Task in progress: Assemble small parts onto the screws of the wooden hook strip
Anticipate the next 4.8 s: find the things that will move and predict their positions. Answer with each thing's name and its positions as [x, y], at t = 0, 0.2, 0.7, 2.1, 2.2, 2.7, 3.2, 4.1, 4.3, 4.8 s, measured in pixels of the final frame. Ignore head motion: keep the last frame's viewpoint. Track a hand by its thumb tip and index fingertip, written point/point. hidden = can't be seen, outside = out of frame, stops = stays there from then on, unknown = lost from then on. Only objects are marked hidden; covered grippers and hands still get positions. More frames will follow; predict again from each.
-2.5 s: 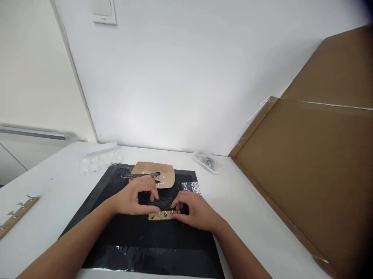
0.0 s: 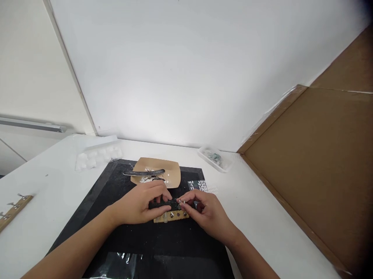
small metal peg: [179, 202] [178, 206] [179, 216] [179, 204] [179, 204] [180, 211] [177, 214] [180, 210] stops
left hand: [169, 209]/[170, 202] [172, 211]/[180, 203] [173, 219]/[182, 218] [176, 205]/[179, 205] [176, 206]/[178, 206] [174, 214]/[176, 216] [175, 214]/[173, 218] [177, 213]/[179, 211] [178, 216]/[177, 212] [176, 212]/[176, 215]
right hand: [182, 203]/[179, 202] [178, 207]/[176, 206] [178, 215]/[175, 221] [183, 201]/[178, 207] [182, 201]/[177, 207] [181, 209]/[177, 214] [180, 213]/[175, 214] [184, 208]/[178, 209] [183, 208]/[177, 207] [182, 209]/[175, 207]

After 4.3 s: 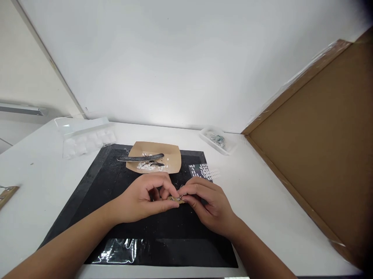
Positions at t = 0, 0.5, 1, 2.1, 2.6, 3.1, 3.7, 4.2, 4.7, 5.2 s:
small metal peg: [180, 198] [179, 198] [178, 195] [177, 192] [171, 201] [176, 194] [177, 189] stops
left hand: [178, 205]/[177, 201] [176, 201]/[177, 204] [179, 194]/[175, 202] [175, 190]/[175, 194] [168, 175]/[166, 176] [169, 180]/[169, 181] [173, 188]/[176, 187] [173, 190]/[177, 192] [175, 196]/[173, 198] [175, 195]/[171, 198]
right hand: [184, 196]/[177, 196] [183, 196]/[175, 195] [183, 195]/[178, 193] [183, 191]/[177, 193] [182, 197]/[174, 202] [185, 192]/[177, 191] [183, 192]/[177, 187] [179, 192]/[179, 190] [180, 189]/[179, 190] [181, 186]/[179, 189]

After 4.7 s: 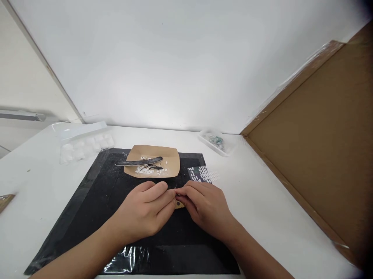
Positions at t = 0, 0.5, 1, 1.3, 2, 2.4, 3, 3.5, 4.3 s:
small metal peg: [176, 192] [176, 193] [173, 193] [174, 193] [176, 190] [178, 185] [180, 182] [187, 176] [187, 177]
small dark hand tool: hidden hidden hidden hidden hidden [196, 196] [198, 193] [201, 188] [204, 192]
left hand: [173, 201]/[172, 203] [174, 200]/[169, 203] [171, 197]/[170, 200] [170, 196]/[171, 197] [172, 197]/[173, 196] [170, 201]/[174, 198] [158, 175]/[162, 175] [159, 165]/[156, 167] [155, 163]/[154, 158]
right hand: [178, 193]/[177, 195] [179, 190]/[177, 193] [176, 192]/[178, 195] [175, 191]/[179, 195] [179, 187]/[181, 194] [181, 187]/[183, 193] [182, 185]/[182, 187] [188, 178]/[187, 179] [188, 179]/[187, 180]

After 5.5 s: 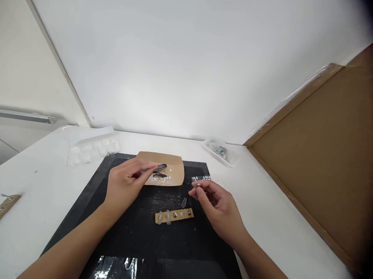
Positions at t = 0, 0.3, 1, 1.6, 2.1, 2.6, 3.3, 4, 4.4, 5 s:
small metal peg: [195, 186] [189, 194] [187, 203] [184, 208] [183, 210] [183, 213] stops
small metal peg: [189, 212] [189, 212] [189, 212] hidden hidden hidden [190, 212] [193, 200] [189, 197] [184, 214]
left hand: [155, 167]/[156, 167] [149, 165]/[154, 158] [146, 161]/[137, 172] [150, 165]/[153, 162] [157, 177]/[159, 171] [177, 238]/[176, 211] [173, 219]/[171, 213] [171, 219]/[171, 212] [180, 219]/[176, 204] [183, 220]/[188, 212]
right hand: [197, 186]/[193, 186] [191, 194]/[189, 195] [187, 202]/[186, 204] [186, 208]/[187, 212] [185, 212]/[186, 214] [184, 215]/[185, 214] [189, 218]/[189, 210] [194, 199]/[196, 201] [188, 196]/[189, 197] [182, 213]/[184, 218]

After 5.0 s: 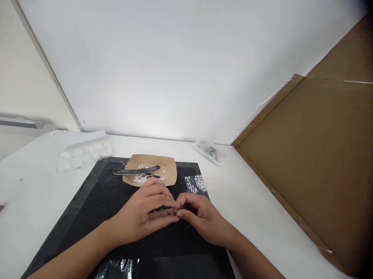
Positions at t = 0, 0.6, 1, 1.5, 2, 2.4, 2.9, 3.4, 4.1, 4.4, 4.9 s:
small metal peg: [177, 212] [177, 209] [178, 206] [177, 206] [175, 208] [177, 207] [177, 208] [179, 205] [177, 206] [180, 206] [183, 202]
left hand: [176, 217]/[180, 209] [175, 208]/[176, 206] [175, 205]/[177, 201] [174, 205]/[175, 207] [173, 210]/[173, 214] [172, 206]/[171, 211] [171, 208]/[172, 211] [170, 204]/[171, 206] [168, 203]/[168, 207] [164, 197]/[163, 201] [163, 195]/[158, 201]
right hand: [175, 211]/[177, 216] [174, 214]/[176, 212] [175, 209]/[176, 211] [177, 208]/[175, 210] [180, 207]/[177, 208] [182, 206]/[178, 208] [182, 206]/[178, 210] [182, 202]/[178, 207] [181, 203]/[179, 208] [182, 202]/[180, 208] [185, 199]/[182, 205]

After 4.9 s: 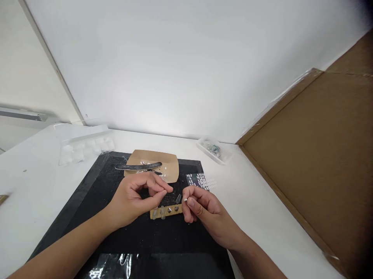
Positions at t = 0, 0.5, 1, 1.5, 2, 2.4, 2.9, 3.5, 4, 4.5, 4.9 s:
small metal peg: [185, 200] [182, 205] [181, 205] [180, 206] [181, 206] [179, 204] [187, 189] [187, 190] [185, 192] [189, 188] [191, 189]
left hand: [165, 192]/[160, 198] [177, 210]/[173, 185] [167, 198]/[182, 189] [174, 209]/[181, 203] [175, 207]/[180, 206] [172, 203]/[178, 203] [166, 195]/[171, 196] [156, 174]/[161, 172] [147, 166]/[148, 165] [148, 166]/[150, 164] [169, 204]/[176, 198]
right hand: [188, 197]/[184, 203] [185, 200]/[182, 205] [182, 202]/[180, 207] [181, 202]/[178, 210] [181, 201]/[179, 209] [182, 198]/[177, 205] [189, 186]/[184, 193] [190, 186]/[186, 192] [187, 190]/[185, 197] [190, 186]/[187, 190] [190, 191]/[191, 189]

